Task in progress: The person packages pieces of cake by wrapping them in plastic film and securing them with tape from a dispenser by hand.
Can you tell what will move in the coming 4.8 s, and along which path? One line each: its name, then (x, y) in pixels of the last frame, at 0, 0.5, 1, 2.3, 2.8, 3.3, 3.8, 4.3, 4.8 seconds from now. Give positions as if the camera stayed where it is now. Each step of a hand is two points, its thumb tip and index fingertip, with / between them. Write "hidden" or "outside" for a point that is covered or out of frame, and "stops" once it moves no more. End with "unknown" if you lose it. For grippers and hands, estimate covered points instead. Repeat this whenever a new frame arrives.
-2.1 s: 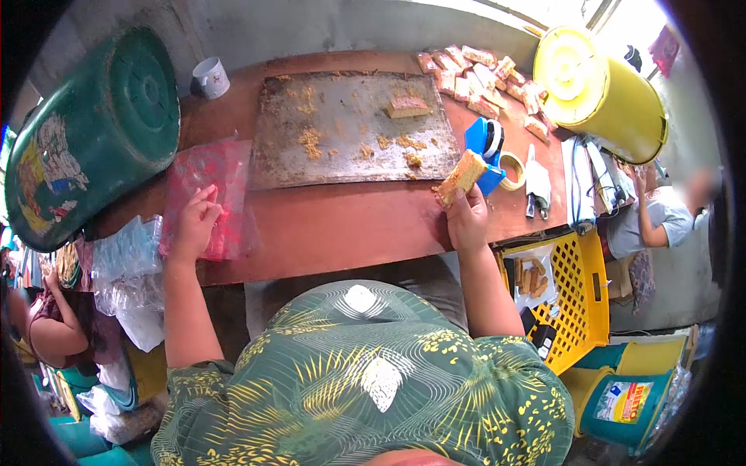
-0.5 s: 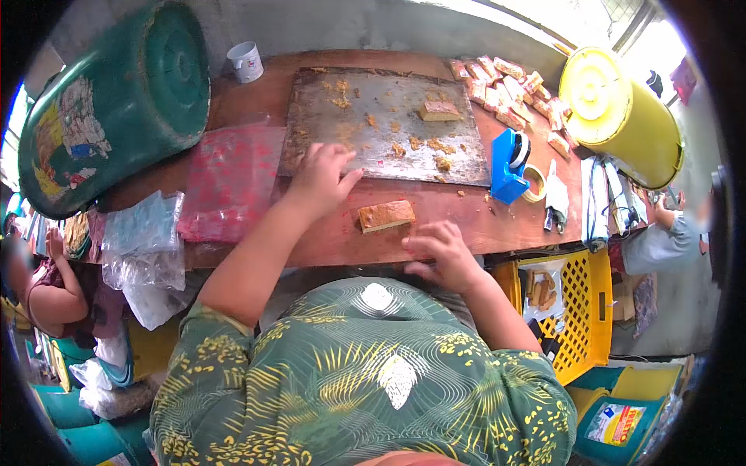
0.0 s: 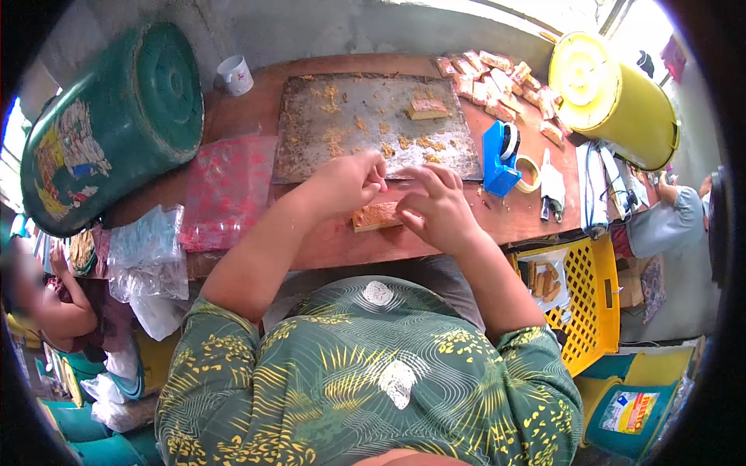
rectangular golden cake slice: (377, 216) (386, 219) (380, 221) (379, 226) (396, 201) (386, 230) stops
clear plastic wrapper with red print: (385, 203) (387, 215) (381, 216) (380, 225) (397, 203) (388, 231) stops
left hand: (377, 187)/(378, 175) (386, 222)/(396, 180) (351, 212)/(357, 205) (344, 222)/(343, 224) (379, 213)/(385, 198) (389, 257)/(391, 201) (389, 258)/(390, 203) unknown
right hand: (403, 211)/(401, 201) (390, 225)/(395, 216) (406, 212)/(408, 213) (418, 225)/(413, 222) (408, 229)/(422, 192) (428, 215)/(428, 205) (512, 156)/(515, 154) (510, 130)/(517, 133) (523, 134)/(520, 130)

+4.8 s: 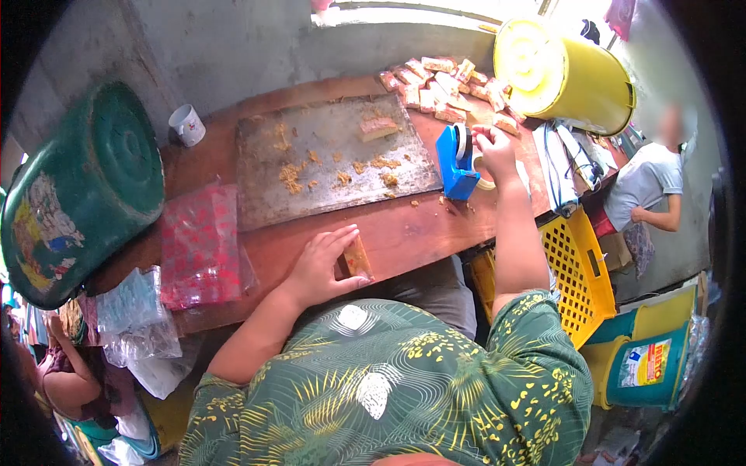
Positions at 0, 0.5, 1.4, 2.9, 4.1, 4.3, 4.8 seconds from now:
right hand: (475, 133)/(471, 130) (462, 150)/(464, 140) (479, 194)/(483, 188) (472, 185)/(466, 186) (475, 177)/(473, 188) (471, 181)/(472, 193) (469, 186)/(478, 194)

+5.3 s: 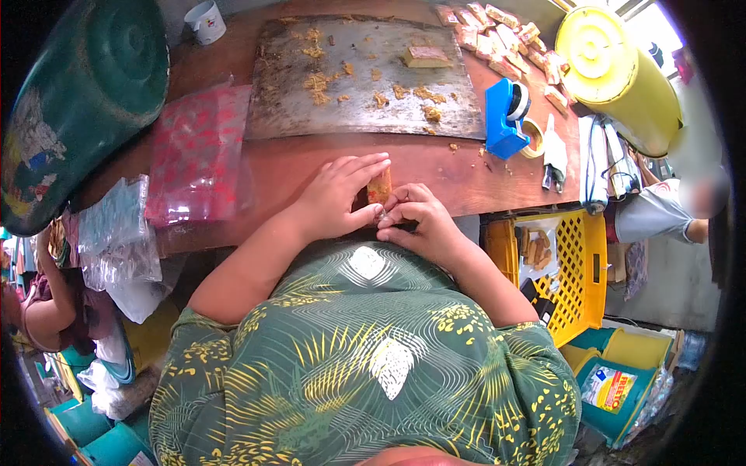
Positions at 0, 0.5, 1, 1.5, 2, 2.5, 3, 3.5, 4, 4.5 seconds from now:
rectangular golden cake slice: (379, 188) (380, 192) (383, 194) (388, 189) (387, 182) (377, 194) (469, 84) hidden hidden hidden
rectangular golden cake slice: (427, 56) (427, 56) (427, 56) (427, 56) (427, 56) (427, 56) (427, 56) (427, 56) (426, 56) (443, 57)
clear plastic wrapper with red print: (379, 190) (380, 192) (385, 197) (388, 189) (387, 182) (377, 194) (469, 84) hidden hidden hidden
left hand: (374, 210)/(384, 160) (359, 201)/(383, 162) (365, 202)/(383, 161) (370, 196)/(374, 166) (378, 197)/(373, 170) (379, 210)/(375, 183) (376, 222)/(383, 183) outside outside (224, 163)/(207, 151)
right hand: (383, 236)/(385, 224) (383, 206)/(390, 182) (396, 228)/(389, 191) (522, 129)/(522, 124) (522, 153)/(524, 161) (375, 195)/(396, 188) (502, 123)/(500, 113) (428, 116)/(438, 104) (439, 69)/(437, 42) (446, 70)/(456, 56)

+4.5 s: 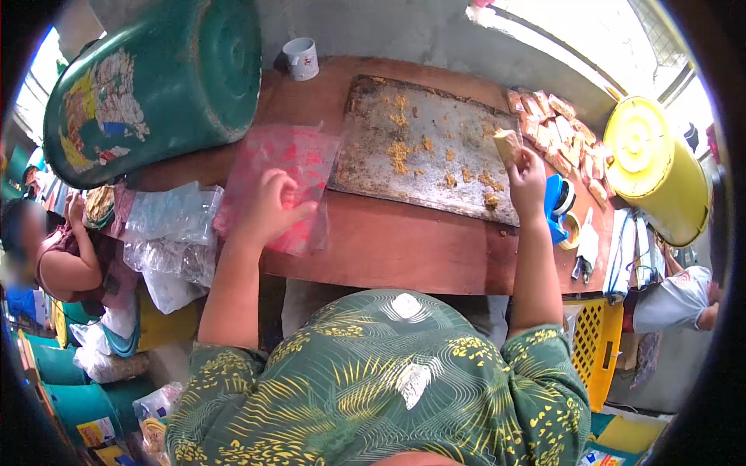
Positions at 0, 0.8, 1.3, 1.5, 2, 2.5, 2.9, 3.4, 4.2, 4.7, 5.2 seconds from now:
rectangular golden cake slice: (508, 148) (510, 216) (509, 218) (508, 216) (509, 218) (430, 244) (434, 249) (438, 246) stops
clear plastic wrapper with red print: hidden (278, 183) (283, 185) (281, 187) (434, 260) (422, 259) (426, 261) (433, 251) (451, 236) (443, 246) (442, 246)
left hand: (305, 204)/(292, 188) (267, 181)/(248, 162) (287, 204)/(276, 208) (272, 197)/(273, 194) (434, 285)/(447, 247) (398, 273)/(400, 223) (401, 259)/(400, 217) (425, 216)/(431, 197) (452, 236)/(463, 209) (438, 254)/(458, 222) (407, 238)/(415, 233)
right hand: (510, 162)/(520, 150) (521, 225)/(507, 214) (518, 226)/(506, 212) (519, 226)/(506, 210) (515, 228)/(506, 213) (441, 257)/(440, 231) (447, 263)/(455, 232) (446, 301)/(443, 294) (465, 247)/(468, 239) (451, 255)/(458, 250) (465, 249)/(461, 251)

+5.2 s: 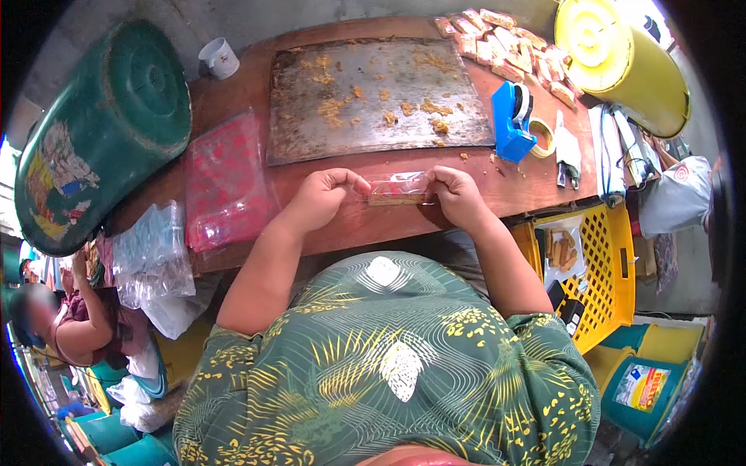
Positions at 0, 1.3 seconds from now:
right hand: (423, 183)/(420, 186) (432, 197)/(426, 188)

